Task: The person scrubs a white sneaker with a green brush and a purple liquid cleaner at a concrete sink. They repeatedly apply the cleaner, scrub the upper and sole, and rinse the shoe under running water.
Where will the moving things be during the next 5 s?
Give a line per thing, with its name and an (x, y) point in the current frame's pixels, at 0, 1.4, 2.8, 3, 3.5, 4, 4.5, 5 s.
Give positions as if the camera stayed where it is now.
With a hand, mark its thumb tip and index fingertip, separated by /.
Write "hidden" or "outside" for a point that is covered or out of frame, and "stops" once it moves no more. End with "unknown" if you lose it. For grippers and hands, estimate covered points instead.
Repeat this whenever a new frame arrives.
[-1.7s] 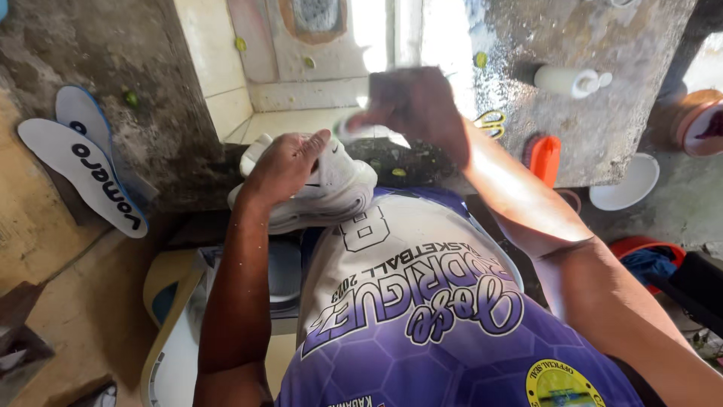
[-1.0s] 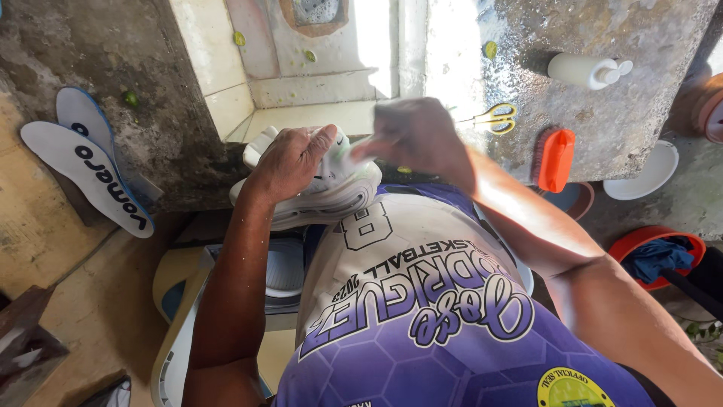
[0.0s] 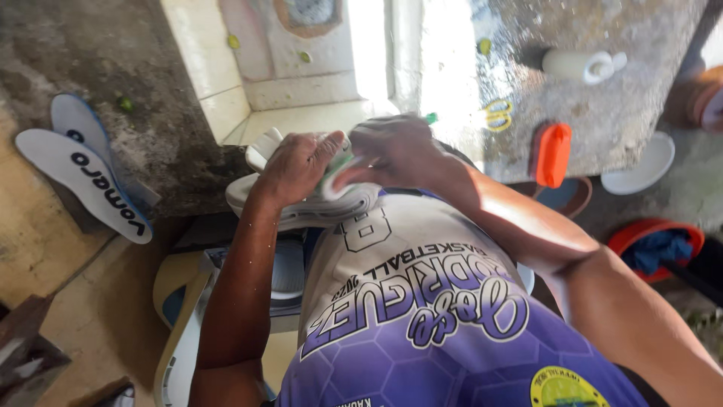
white sneaker: (316, 192) (319, 186) (246, 92) (241, 66) (246, 50) (275, 30) (301, 39) (311, 53)
green scrub brush: (348, 165) (405, 115) (418, 118) (423, 118) (417, 106) (303, 147) (460, 105) (507, 89)
left hand: (337, 138)/(327, 166) (348, 185)/(319, 161) (187, 47)/(217, 80) (157, 48)/(197, 46) (173, 70)/(204, 43) (212, 69)/(233, 38) (269, 62)/(270, 34) (254, 73)/(277, 57)
right hand: (348, 187)/(366, 153) (411, 98)/(415, 113) (424, 121)/(433, 95) (423, 122)/(430, 97) (418, 115)/(420, 84) (320, 131)/(285, 77) (454, 90)/(462, 46) outside

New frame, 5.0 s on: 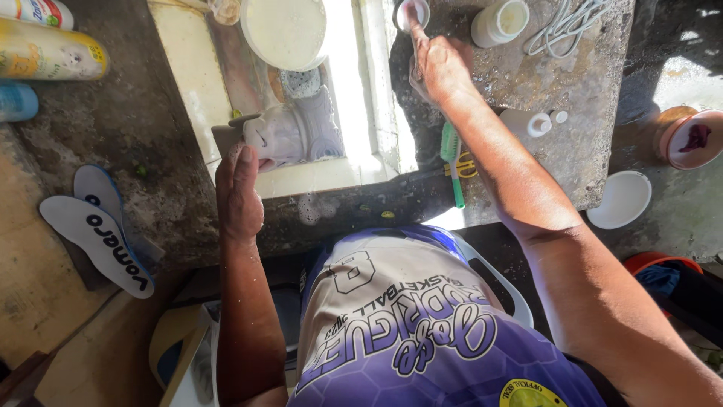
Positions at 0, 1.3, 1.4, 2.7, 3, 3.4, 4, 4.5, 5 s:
white sneaker: (291, 132) (301, 125) (307, 124) (302, 125) (303, 131) (300, 170) (296, 197) (280, 232) (271, 250)
left hand: (244, 150)/(266, 137) (263, 147)/(283, 120) (260, 147)/(284, 122) (299, 162)/(292, 121) (308, 168)/(303, 130) (253, 176)/(285, 165) (208, 196)/(255, 182) (238, 237)/(272, 224) (229, 248)/(251, 234)
right hand: (420, 47)/(412, 14) (317, 169)/(312, 112) (345, 129)/(359, 69) (325, 164)/(307, 120) (342, 156)/(316, 130) (363, 174)/(321, 155) (380, 172)/(348, 133) (343, 244)/(329, 175) (390, 178)/(400, 136)

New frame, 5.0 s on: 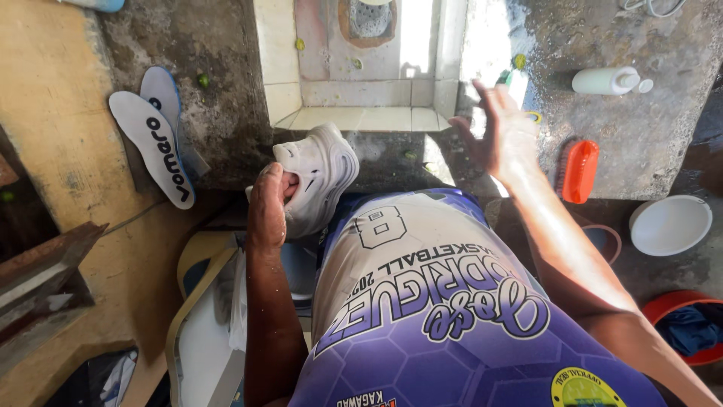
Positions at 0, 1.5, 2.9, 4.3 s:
white sneaker: (313, 179) (348, 157) (358, 162) (367, 147)
green scrub brush: (514, 90) outside (413, 103) (413, 137)
left hand: (273, 166)/(295, 159) (363, 144)/(364, 149) (380, 140)/(380, 144) (377, 122)/(378, 127)
right hand: (453, 127)/(476, 82) (419, 3)/outside (415, 134)/(419, 88) (422, 162)/(416, 110)

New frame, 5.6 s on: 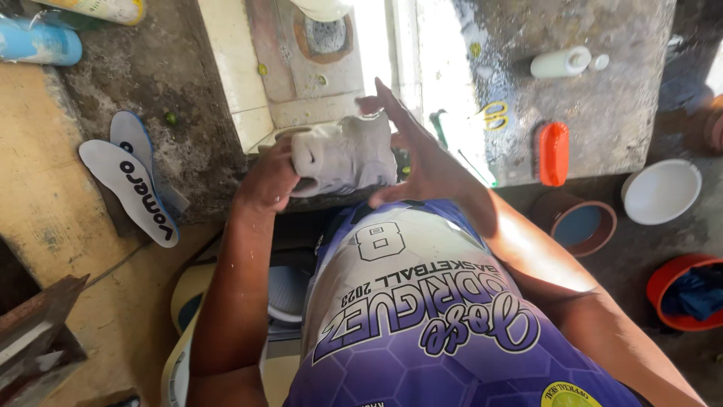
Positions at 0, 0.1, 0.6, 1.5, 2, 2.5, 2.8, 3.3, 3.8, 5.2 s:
white sneaker: (339, 156) (332, 149) (275, 114) (267, 107) (253, 160) (267, 183) (281, 179) (309, 176) (301, 178) (317, 166)
green scrub brush: (461, 147) (461, 147) (461, 147) (461, 147) (461, 147) (418, 137) (411, 130) (370, 131) (326, 125) (347, 122)
left hand: (314, 147)/(329, 141) (311, 130)/(327, 132) (249, 64)/(265, 99) (248, 55)/(250, 86) (242, 104)/(229, 148) (250, 152)/(256, 143) (269, 147)/(286, 163) (321, 139)/(322, 158) (314, 126)/(320, 139) (328, 120)/(337, 133)
right hand: (375, 201)/(386, 88) (356, 191)/(372, 84) (331, 112)/(329, 68) (300, 101)/(259, 121) (349, 135)/(354, 110) (431, 148)/(424, 112) (419, 141)/(422, 117) (370, 125)/(365, 105) (351, 143)/(348, 99) (364, 141)/(360, 95)

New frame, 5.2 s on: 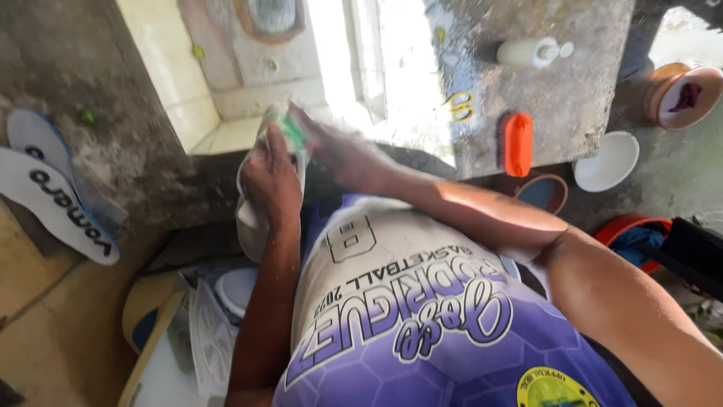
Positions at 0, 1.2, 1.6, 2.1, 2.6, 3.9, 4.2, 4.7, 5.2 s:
white sneaker: (269, 179) (283, 170) (278, 173) (276, 174) (285, 169) (219, 150) (225, 160) (233, 228) (241, 217)
green scrub brush: (296, 133) (316, 124) (310, 133) (305, 128) (368, 89) (380, 136) (388, 144) (376, 175) (376, 175)
left hand: (277, 128)/(289, 140) (282, 130)/(294, 138) (278, 131)/(289, 140) (273, 133)/(288, 141) (263, 154)/(275, 154) (211, 105)/(197, 142) (204, 115)/(198, 154) (210, 180)/(215, 194) (234, 207)/(244, 186)
right hand: (319, 149)/(311, 99) (324, 151)/(310, 102) (320, 153)/(300, 103) (322, 155)/(295, 107) (351, 117)/(360, 50) (397, 156)/(388, 115) (393, 158)/(387, 115) (320, 259)/(298, 187) (318, 294)/(281, 241)

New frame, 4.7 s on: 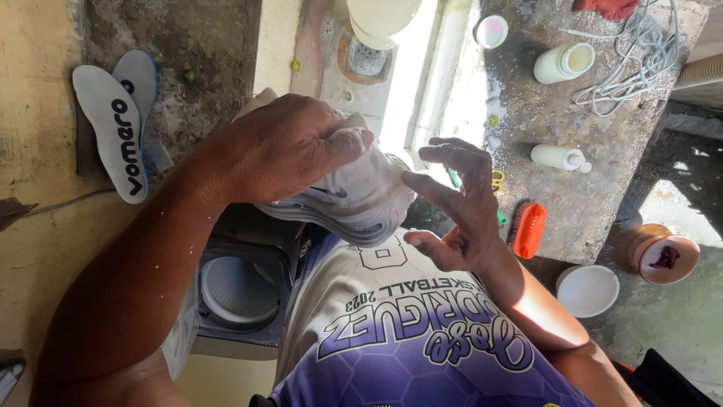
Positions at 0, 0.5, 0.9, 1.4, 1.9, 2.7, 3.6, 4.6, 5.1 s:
white sneaker: (345, 187) (351, 182) (356, 184) (361, 173) (355, 162) (353, 161) (356, 176) (329, 186) (327, 190)
left hand: (362, 140)/(335, 157) (352, 171)/(364, 159) (369, 155)/(347, 158) (367, 155)/(356, 140) (356, 124)/(351, 134) (351, 115)/(327, 149) (374, 138)/(354, 154) (349, 138)/(332, 164) (345, 147)/(326, 168)
right hand: (404, 238)/(408, 176) (387, 269)/(378, 212) (398, 233)/(413, 156) (396, 216)/(417, 146) (413, 189)/(427, 140) (461, 149)/(456, 123) (469, 155)/(459, 113) (384, 214)/(361, 176) (396, 203)/(378, 146)

